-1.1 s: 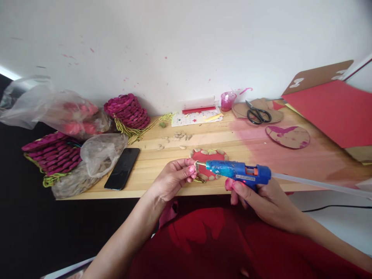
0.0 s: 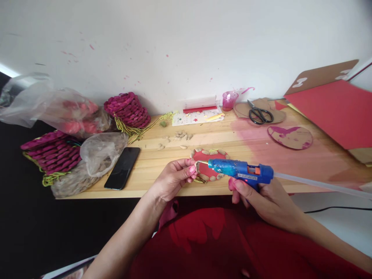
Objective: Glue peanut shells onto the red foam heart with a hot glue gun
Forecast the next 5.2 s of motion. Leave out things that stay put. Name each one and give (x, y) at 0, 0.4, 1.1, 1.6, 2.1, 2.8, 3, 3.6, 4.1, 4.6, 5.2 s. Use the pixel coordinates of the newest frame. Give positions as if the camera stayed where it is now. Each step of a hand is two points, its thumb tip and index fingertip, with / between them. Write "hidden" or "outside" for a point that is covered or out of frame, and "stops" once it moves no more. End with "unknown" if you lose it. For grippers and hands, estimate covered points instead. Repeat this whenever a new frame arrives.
blue hot glue gun: (242, 170) (242, 170) (239, 173) (239, 175) (239, 175) (240, 175) (240, 175) (252, 153) (245, 145) stops
peanut shell: (197, 167) (197, 165) (195, 161) (196, 162) (196, 161) (196, 162) (197, 163) (196, 153) (199, 152) stops
left hand: (197, 168)/(195, 168) (197, 167)/(194, 169) (196, 165)/(194, 166) (198, 166)/(195, 165) (197, 165)/(195, 165) (197, 166)/(195, 165) (198, 166)/(196, 165) (197, 155)/(194, 154) (196, 152)/(200, 155) stops
right hand: (234, 181)/(235, 196) (234, 179)/(235, 193) (233, 183)/(236, 198) (232, 185)/(236, 201) (233, 185)/(237, 203) (235, 184)/(239, 203) (234, 185)/(239, 202) (245, 159)/(238, 166) (238, 147)/(235, 154) (236, 147)/(232, 154) (236, 148)/(230, 153)

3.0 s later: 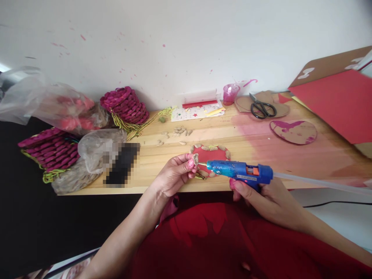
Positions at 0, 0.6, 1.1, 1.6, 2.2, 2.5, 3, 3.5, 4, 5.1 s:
blue hot glue gun: (241, 171) (253, 149) (246, 140) (244, 139) stops
peanut shell: (196, 159) (195, 149) (198, 148) (200, 148) (199, 149) (199, 149) (199, 149) (200, 149) (200, 149) hidden
left hand: (197, 163)/(195, 162) (196, 151)/(193, 150) (195, 148)/(199, 151) (197, 148)/(200, 151) (197, 149)/(198, 151) (198, 148)/(198, 151) (196, 146)/(199, 148) (197, 147)/(200, 150) (197, 148)/(200, 152) (194, 148)/(199, 151)
right hand: (234, 181)/(238, 199) (245, 155)/(238, 162) (239, 143)/(236, 150) (237, 142)/(233, 150) (237, 144)/(230, 148) (236, 143)/(231, 149) (236, 144)/(230, 149) (236, 143)/(230, 150) (236, 143)/(230, 149) (233, 145)/(230, 150)

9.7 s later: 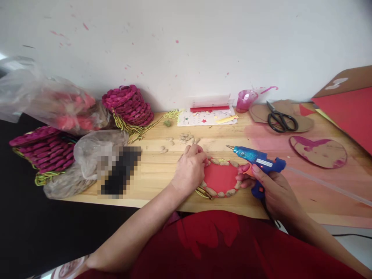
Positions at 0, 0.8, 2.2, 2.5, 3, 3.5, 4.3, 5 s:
blue hot glue gun: (260, 160) (259, 161) (262, 164) (263, 163) (271, 164) (274, 166) (270, 159) hidden
peanut shell: (164, 149) (164, 149) (164, 149) (164, 149) (164, 149) (164, 149) (164, 149) (174, 145)
left hand: (203, 161)/(206, 166) (204, 160)/(207, 165) (197, 169)/(209, 161) (201, 170)/(209, 162) (197, 168)/(207, 164) (199, 187)/(200, 167) (155, 148)/(156, 149) (171, 144)/(172, 143)
right hand: (251, 165)/(243, 170) (249, 166)/(241, 169) (253, 168)/(247, 171) (252, 168)/(246, 172) (258, 166)/(250, 170) (261, 167)/(254, 168) (260, 161)/(254, 165) unknown

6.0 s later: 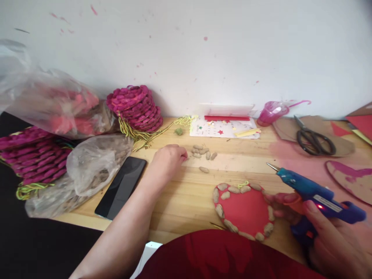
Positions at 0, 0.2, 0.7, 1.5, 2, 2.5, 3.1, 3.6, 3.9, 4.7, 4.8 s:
blue hot glue gun: (319, 198) (320, 198) (322, 201) outside outside outside outside outside outside (357, 273) (361, 277)
peanut shell: hidden hidden (196, 151) (240, 208) (241, 214) (242, 213) (244, 214) (241, 211) (240, 210) (242, 201) (238, 201)
left hand: (182, 157)/(185, 159) (183, 157)/(185, 160) (197, 153)/(194, 152) (259, 242)/(240, 221) (260, 248)/(243, 226) (262, 243)/(246, 222) (263, 245)/(247, 223) (259, 240)/(243, 218) (258, 239)/(242, 220) (239, 213)/(228, 200) (241, 216)/(232, 198)
right hand: (295, 200)/(287, 201) (296, 199)/(286, 200) (301, 200)/(287, 201) outside outside outside outside outside outside outside outside

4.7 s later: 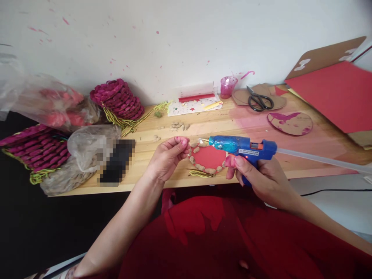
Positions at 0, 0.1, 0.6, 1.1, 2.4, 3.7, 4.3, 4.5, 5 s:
blue hot glue gun: (243, 147) (242, 147) (245, 146) (241, 149) (212, 136) (211, 137) (208, 137) (207, 137) (214, 143)
peanut shell: (200, 143) (198, 144) (194, 154) (192, 162) (188, 156) (191, 157) (186, 157) (187, 158) (174, 154)
left hand: (191, 142)/(188, 142) (192, 143)/(191, 140) (186, 146)/(187, 145) (194, 167)/(186, 161) (184, 158)/(184, 155) (193, 161)/(191, 158) (188, 159)/(186, 158) (187, 160)/(187, 158) (174, 155)/(174, 159)
right hand: (234, 157)/(232, 172) (234, 157)/(231, 169) (236, 154)/(233, 167) (232, 158)/(230, 169) (194, 153)/(197, 154) (191, 154)/(197, 153) (187, 157)/(192, 154) (186, 158)/(191, 157) (202, 153)/(203, 166)

